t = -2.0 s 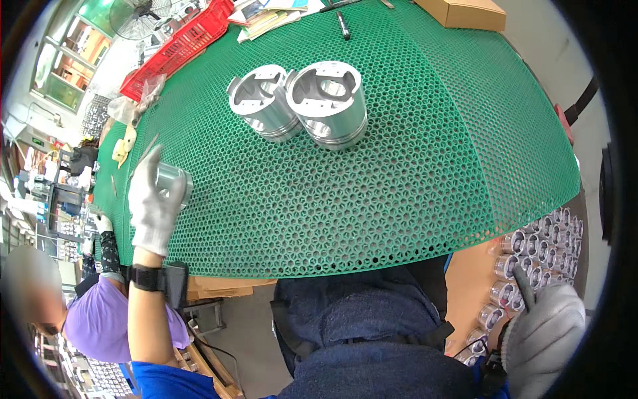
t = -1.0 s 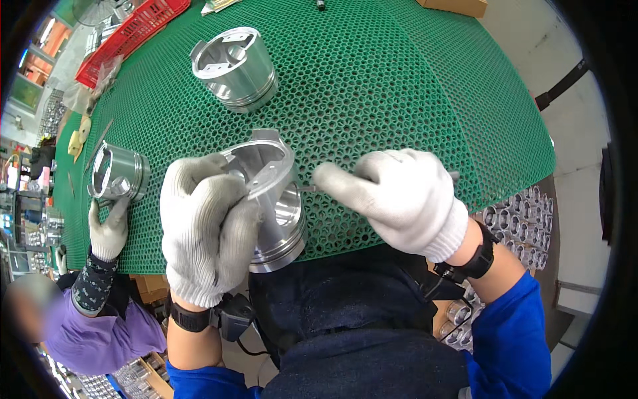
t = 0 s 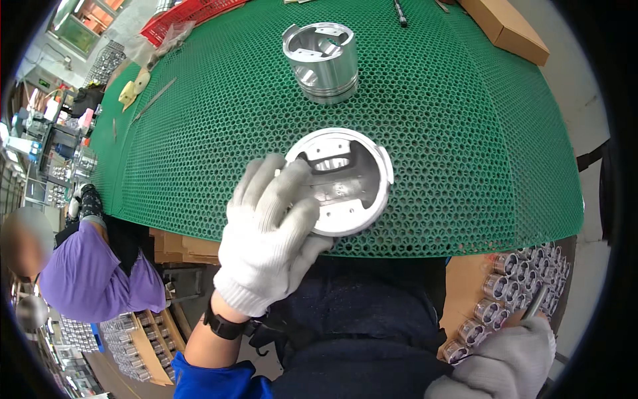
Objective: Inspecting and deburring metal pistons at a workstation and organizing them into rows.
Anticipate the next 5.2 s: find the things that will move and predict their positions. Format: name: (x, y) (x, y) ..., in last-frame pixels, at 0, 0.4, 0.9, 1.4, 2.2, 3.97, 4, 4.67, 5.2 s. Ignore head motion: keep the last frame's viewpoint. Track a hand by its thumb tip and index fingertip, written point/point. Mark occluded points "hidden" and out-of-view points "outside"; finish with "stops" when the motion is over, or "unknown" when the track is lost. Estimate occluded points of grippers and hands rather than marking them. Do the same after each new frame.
silver metal piston: (336, 183) (320, 190) (324, 202) (321, 217) (384, 212) (393, 231) (395, 231) (391, 209) (282, 183)
thin metal deburring tool: (535, 302) (449, 190) (391, 231) (465, 249) (415, 231) (420, 241) (420, 238) (415, 273) (460, 189)
left hand: (335, 242)/(307, 205) (353, 248)/(310, 218) (352, 262)/(329, 243) (320, 199)/(323, 165) (383, 189)/(398, 164) (383, 224)/(408, 187) (386, 224)/(411, 187) (372, 175)/(400, 147) (285, 274)/(279, 238)
right hand: outside/(444, 394) (452, 223)/(434, 196) (399, 243)/(386, 223) (478, 226)/(449, 213) (423, 242)/(412, 221) (428, 250)/(420, 254) (425, 246)/(418, 250) (426, 261)/(441, 260) (462, 194)/(468, 194)

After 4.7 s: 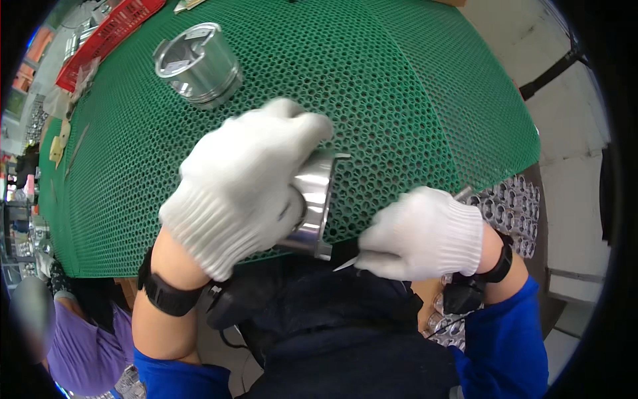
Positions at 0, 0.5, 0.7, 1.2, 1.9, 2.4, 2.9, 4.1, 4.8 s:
silver metal piston: (304, 204) (187, 210) (189, 193) (83, 165) stops
silver metal piston: (199, 66) (199, 66) (199, 66) (199, 66) (181, 226) (199, 227) (199, 242) (211, 202) (287, 222)
thin metal deburring tool: (354, 261) (381, 156) (382, 161) (385, 163) (373, 183) (315, 215) (302, 230) (306, 194) (331, 214)
left hand: (272, 175)/(296, 135) (217, 297)/(197, 266) (191, 222)/(170, 200) (130, 138)/(127, 93) (179, 233)/(168, 225) (230, 280)/(208, 269) (214, 284)/(192, 281) (215, 256)/(197, 236) (271, 223)/(282, 176)
right hand: (360, 248)/(381, 240) (392, 161)/(400, 160) (391, 169)/(400, 164) (383, 178)/(397, 174) (373, 202)/(342, 170) (304, 227)/(275, 206) (325, 237)/(300, 231) (345, 211)/(315, 202) (339, 228)/(345, 229)

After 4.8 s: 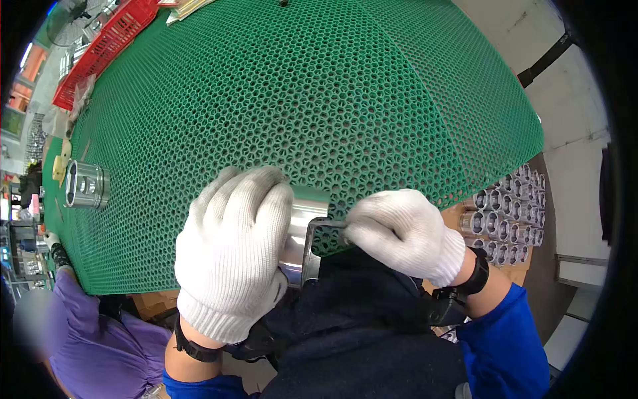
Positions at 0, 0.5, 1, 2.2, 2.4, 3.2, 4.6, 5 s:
silver metal piston: (292, 234) (296, 198) (214, 206) (294, 209) (303, 193) (93, 206) stops
thin metal deburring tool: (336, 224) (337, 240) (360, 259) (323, 231) (337, 236) (390, 55) stops
left hand: (276, 235)/(283, 188) (286, 165)/(310, 140) (224, 240)/(141, 199) (280, 187)/(289, 156) (277, 164)/(291, 147) (204, 321)/(171, 286) (345, 214)/(360, 181) (322, 236)/(314, 200)
right hand: (345, 236)/(351, 235) (349, 237)/(371, 229) (362, 266)/(356, 265) (337, 234)/(356, 226) (350, 232)/(374, 222) (560, 271)/(562, 270) (396, 358)/(394, 356) (443, 321)/(458, 321)

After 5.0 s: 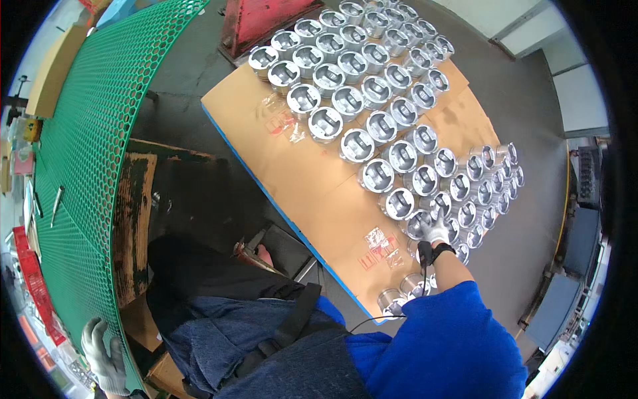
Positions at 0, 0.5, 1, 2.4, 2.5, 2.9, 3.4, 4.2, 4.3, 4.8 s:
thin metal deburring tool: (57, 204) (57, 204) (57, 204) (57, 204) (57, 204) (57, 204) (57, 204) (103, 311) (106, 311) (115, 332)
silver metal piston: hidden hidden hidden (370, 212) (365, 221) (93, 319) (86, 325) (89, 338) (96, 352) (105, 356)
silver metal piston: hidden hidden hidden (325, 162) (257, 157) (55, 302) (80, 339) stops
left hand: (113, 341)/(101, 327) (125, 354)/(114, 342) (124, 361)/(115, 348) (121, 354)/(109, 346) (123, 355)/(110, 347) (122, 367)/(113, 362) (128, 364)/(117, 361) (103, 355)/(95, 356) (102, 365)/(94, 364) (125, 373)/(112, 373)
right hand: (419, 223)/(440, 206) (422, 229)/(437, 218) (412, 240)/(424, 226) (389, 216)/(380, 180) (370, 230)/(364, 164) (52, 297)/(41, 272) (43, 286)/(41, 282) (94, 311)/(89, 311) (104, 316)/(95, 318) (114, 328)/(103, 330)

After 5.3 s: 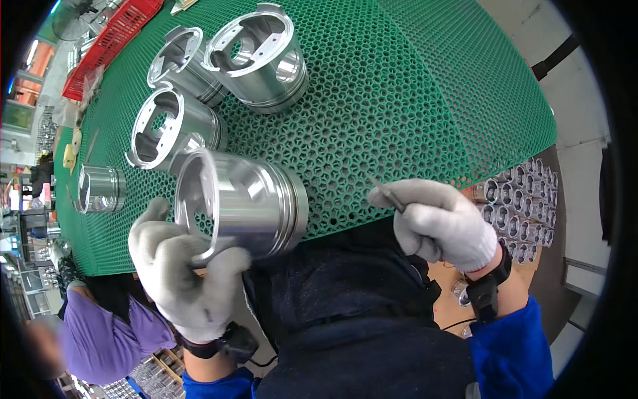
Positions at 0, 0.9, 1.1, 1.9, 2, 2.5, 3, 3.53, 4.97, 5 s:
thin metal deburring tool: (391, 198) (379, 185) (429, 207) (366, 225) (367, 225) (388, 248) (394, 252) (354, 231) (401, 153) (398, 156)
silver metal piston: (239, 206) (261, 184) (268, 186) (338, 211) (340, 200) (213, 204) (263, 220) (324, 224) (97, 202) (97, 202)
silver metal piston: (176, 130) (176, 130) (176, 130) (176, 130) (176, 130) (176, 130) (176, 130) (176, 130) (170, 145) (172, 152)
left hand: (247, 258)/(216, 252) (222, 229)/(203, 189) (228, 186)/(232, 142) (316, 197)/(339, 154) (313, 174)/(335, 139) (228, 218)/(172, 174) (233, 227)/(213, 186) (315, 219)/(322, 166) (181, 179)/(163, 168) (187, 187)/(171, 180)
right hand: (402, 218)/(368, 204) (402, 209)/(370, 195) (433, 223)/(393, 210) (379, 232)/(395, 231) (383, 232)/(405, 227) (399, 269)/(399, 262) (402, 265)/(384, 269) (363, 241)/(371, 236) (411, 160)/(407, 150) (411, 162)/(406, 150)

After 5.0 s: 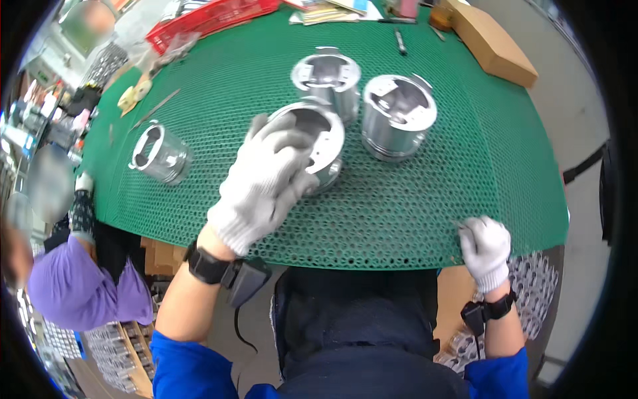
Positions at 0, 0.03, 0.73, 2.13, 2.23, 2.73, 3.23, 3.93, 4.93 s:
thin metal deburring tool: (463, 225) (460, 227) (393, 256) (445, 262) (456, 253) (431, 255) (412, 283) (449, 273) (410, 272)
silver metal piston: (307, 146) (307, 152) (344, 243) (341, 224) (345, 221) (411, 253) (408, 237) (345, 227) (412, 229)
left hand: (307, 180)/(300, 163) (311, 189)/(305, 177) (357, 298)/(348, 281) (287, 214)/(292, 179) (328, 211)/(338, 177) (404, 250)/(425, 214) (393, 214)/(414, 194) (312, 240)/(300, 194) (406, 209)/(407, 199)
right hand: (466, 233)/(467, 225) (466, 234)/(467, 224) (412, 275)/(398, 255) (457, 266)/(433, 255) (460, 265)/(438, 249) (438, 276)/(428, 253) (440, 288)/(427, 274) (455, 287)/(435, 277) (438, 278)/(426, 269)

